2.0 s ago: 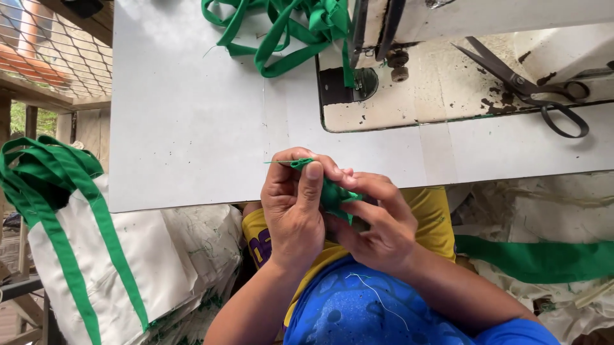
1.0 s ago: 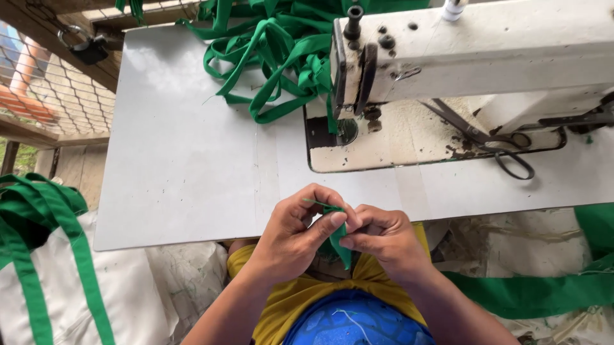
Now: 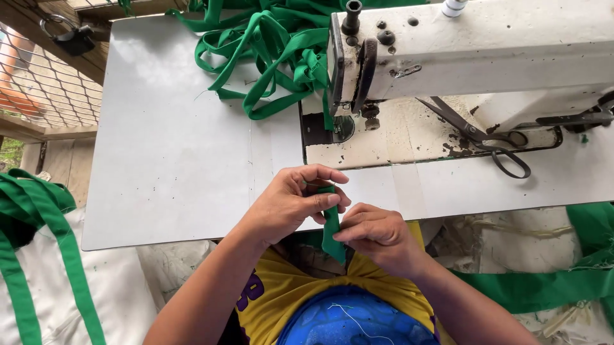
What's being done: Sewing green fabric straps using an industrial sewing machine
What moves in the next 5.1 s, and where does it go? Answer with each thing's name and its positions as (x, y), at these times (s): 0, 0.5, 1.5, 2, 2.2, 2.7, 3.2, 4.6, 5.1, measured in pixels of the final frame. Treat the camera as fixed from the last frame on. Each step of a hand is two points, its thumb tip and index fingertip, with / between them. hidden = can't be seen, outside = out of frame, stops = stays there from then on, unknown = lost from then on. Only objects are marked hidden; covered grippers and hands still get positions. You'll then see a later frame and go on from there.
green fabric strip: (332, 228) (336, 225) (340, 197) (342, 198) (343, 196) (341, 194) (341, 188) (341, 199) (341, 193)
left hand: (342, 200)/(346, 183) (345, 200)/(345, 189) (337, 147)/(329, 145) (339, 146)/(329, 137) (337, 147)/(331, 136) (336, 146)/(329, 136) (333, 138)/(327, 120) stops
right hand: (342, 239)/(336, 241) (340, 236)/(334, 245) (339, 179)/(335, 174) (338, 173)/(338, 169) (338, 172)/(339, 169) (340, 173)/(338, 168) (340, 160)/(337, 155) (340, 159)/(336, 156) (359, 254)/(361, 251)

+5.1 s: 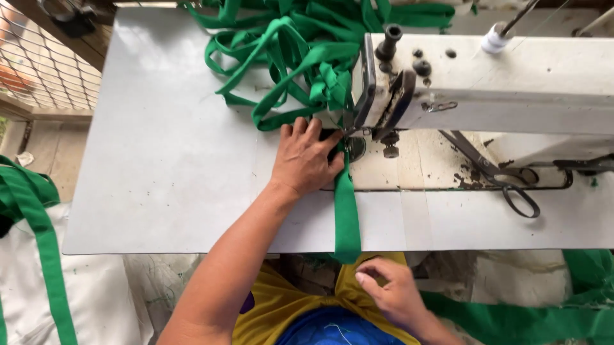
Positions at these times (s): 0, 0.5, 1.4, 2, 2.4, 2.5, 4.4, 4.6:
green fabric strip: (346, 211) (345, 210) (347, 285) (349, 302) (351, 305) (350, 307) hidden hidden
left hand: (341, 154)/(342, 131) (360, 286)/(330, 268) outside outside outside outside unknown
right hand: (359, 274)/(360, 271) (359, 232)/(358, 227) outside outside outside outside unknown

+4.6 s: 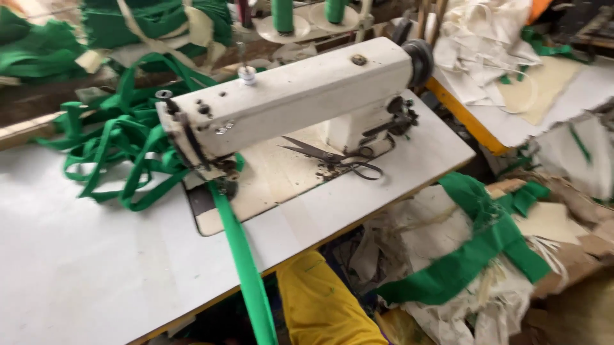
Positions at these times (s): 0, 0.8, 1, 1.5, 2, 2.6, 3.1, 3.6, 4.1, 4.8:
green fabric strip: hidden (254, 263) (259, 269) (259, 272) (262, 272) (268, 296) (269, 299) (268, 302) (265, 296) (265, 295)

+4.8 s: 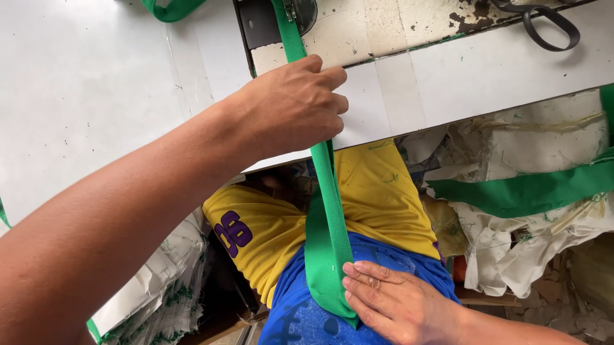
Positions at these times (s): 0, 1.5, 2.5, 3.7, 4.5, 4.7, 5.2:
green fabric strip: (325, 177) (320, 162) (318, 166) (322, 184) (323, 193) (320, 199) (321, 199)
left hand: (322, 125)/(304, 129) (306, 119)/(298, 133) (293, 159)/(298, 142) (312, 152)/(316, 157) (306, 144)/(311, 135) (310, 147)/(313, 136) (309, 152)/(313, 141)
right hand: (360, 304)/(347, 296) (347, 297)/(364, 301) (343, 285)/(360, 288) (336, 294)/(353, 298) (344, 299)/(357, 304) (337, 306)/(351, 309) (335, 297)/(355, 299)

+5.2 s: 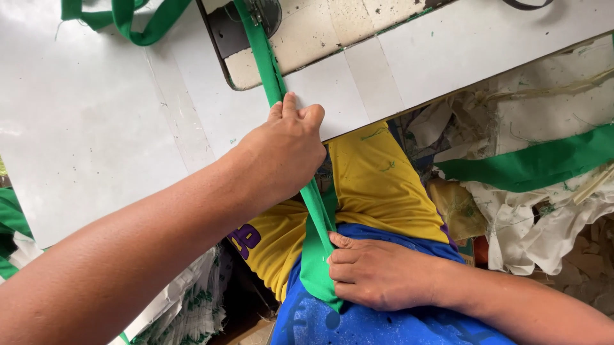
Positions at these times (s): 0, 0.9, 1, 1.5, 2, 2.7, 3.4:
green fabric strip: (311, 194) (307, 195) (306, 193) (306, 183) (297, 154) stops
left hand: (295, 149)/(299, 138) (290, 149)/(290, 152) (299, 154)/(295, 159) (304, 153)/(291, 158) (259, 91)/(263, 89) (268, 83)/(273, 83) (292, 110)/(283, 105)
right hand: (332, 287)/(354, 288) (333, 268)/(331, 266) (331, 270)/(331, 271) (339, 289)/(336, 287) (338, 283)/(336, 280) (336, 284)/(335, 281) (336, 291)/(333, 286)

